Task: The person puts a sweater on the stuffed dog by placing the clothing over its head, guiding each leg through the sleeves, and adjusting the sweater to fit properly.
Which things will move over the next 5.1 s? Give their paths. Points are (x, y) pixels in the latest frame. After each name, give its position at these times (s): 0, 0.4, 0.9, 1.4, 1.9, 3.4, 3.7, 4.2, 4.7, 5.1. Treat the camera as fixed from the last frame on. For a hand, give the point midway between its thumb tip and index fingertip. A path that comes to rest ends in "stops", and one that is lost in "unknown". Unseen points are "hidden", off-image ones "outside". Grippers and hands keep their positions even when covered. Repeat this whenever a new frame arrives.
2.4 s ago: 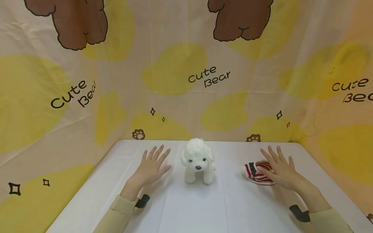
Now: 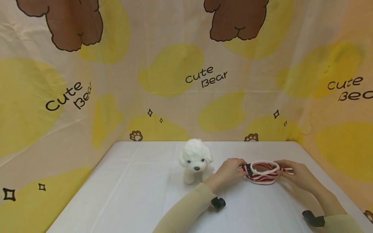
red and white striped sweater: (263, 173) (262, 174) (258, 164) (244, 152) (223, 142) (193, 150) stops
left hand: (246, 169) (243, 168) (239, 156) (227, 140) (203, 130) (175, 144) (170, 140) (173, 157) (181, 158) (182, 161)
right hand: (274, 169) (274, 168) (272, 159) (261, 147) (237, 136) (204, 143) (210, 139) (212, 155) (205, 156) (206, 157)

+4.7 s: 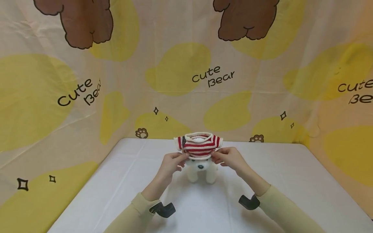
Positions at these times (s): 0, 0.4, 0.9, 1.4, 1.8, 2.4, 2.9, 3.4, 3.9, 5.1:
red and white striped sweater: (199, 148) (200, 149) (200, 152) (200, 154) (200, 152) (200, 153) (199, 152) (200, 152) (200, 153) (201, 159)
left hand: (186, 157) (187, 159) (186, 162) (187, 161) (181, 145) (188, 142) (176, 137) (183, 143) (191, 138) (191, 148)
right hand: (210, 155) (211, 156) (211, 157) (214, 160) (217, 144) (212, 146) (220, 137) (212, 142) (206, 136) (204, 148)

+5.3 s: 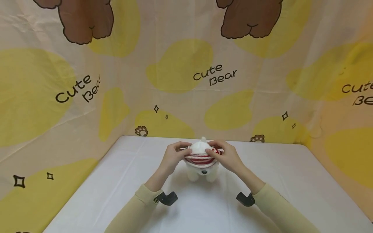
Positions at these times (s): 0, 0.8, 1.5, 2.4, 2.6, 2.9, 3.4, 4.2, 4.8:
red and white striped sweater: (201, 159) (201, 157) (200, 160) (201, 165) (202, 165) (202, 167) (204, 167) stops
white stuffed dog: (203, 168) (202, 169) (201, 169) (201, 156) (202, 156) stops
left hand: (189, 147) (189, 149) (188, 149) (192, 153) (192, 153) (193, 155) (193, 156) (194, 156) (199, 151)
right hand: (205, 148) (204, 154) (207, 152) (207, 155) (208, 155) (209, 156) (210, 157) (213, 154) (212, 154)

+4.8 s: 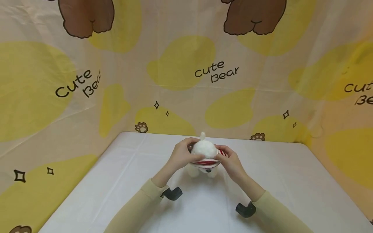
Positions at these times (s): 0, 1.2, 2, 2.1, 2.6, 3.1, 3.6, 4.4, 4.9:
right hand: (212, 152) (217, 163) (214, 162) (215, 163) (211, 160) (213, 162) (213, 165) (212, 165) (213, 162)

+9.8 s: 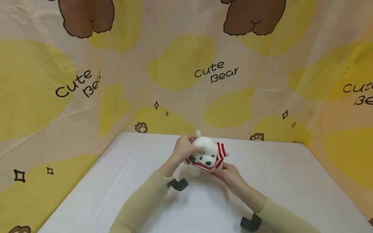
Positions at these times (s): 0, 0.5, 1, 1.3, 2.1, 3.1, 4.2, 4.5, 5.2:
red and white striped sweater: (213, 167) (213, 165) (214, 164) (214, 165) (214, 168) (206, 164) (198, 163) (200, 164) (201, 164)
left hand: (199, 146) (200, 146) (201, 145) (201, 146) (201, 147) (201, 144) (187, 156) (192, 153) (190, 152)
right hand: (210, 167) (222, 160) (221, 148) (222, 151) (221, 162) (208, 145) (210, 145) (214, 143) (231, 152)

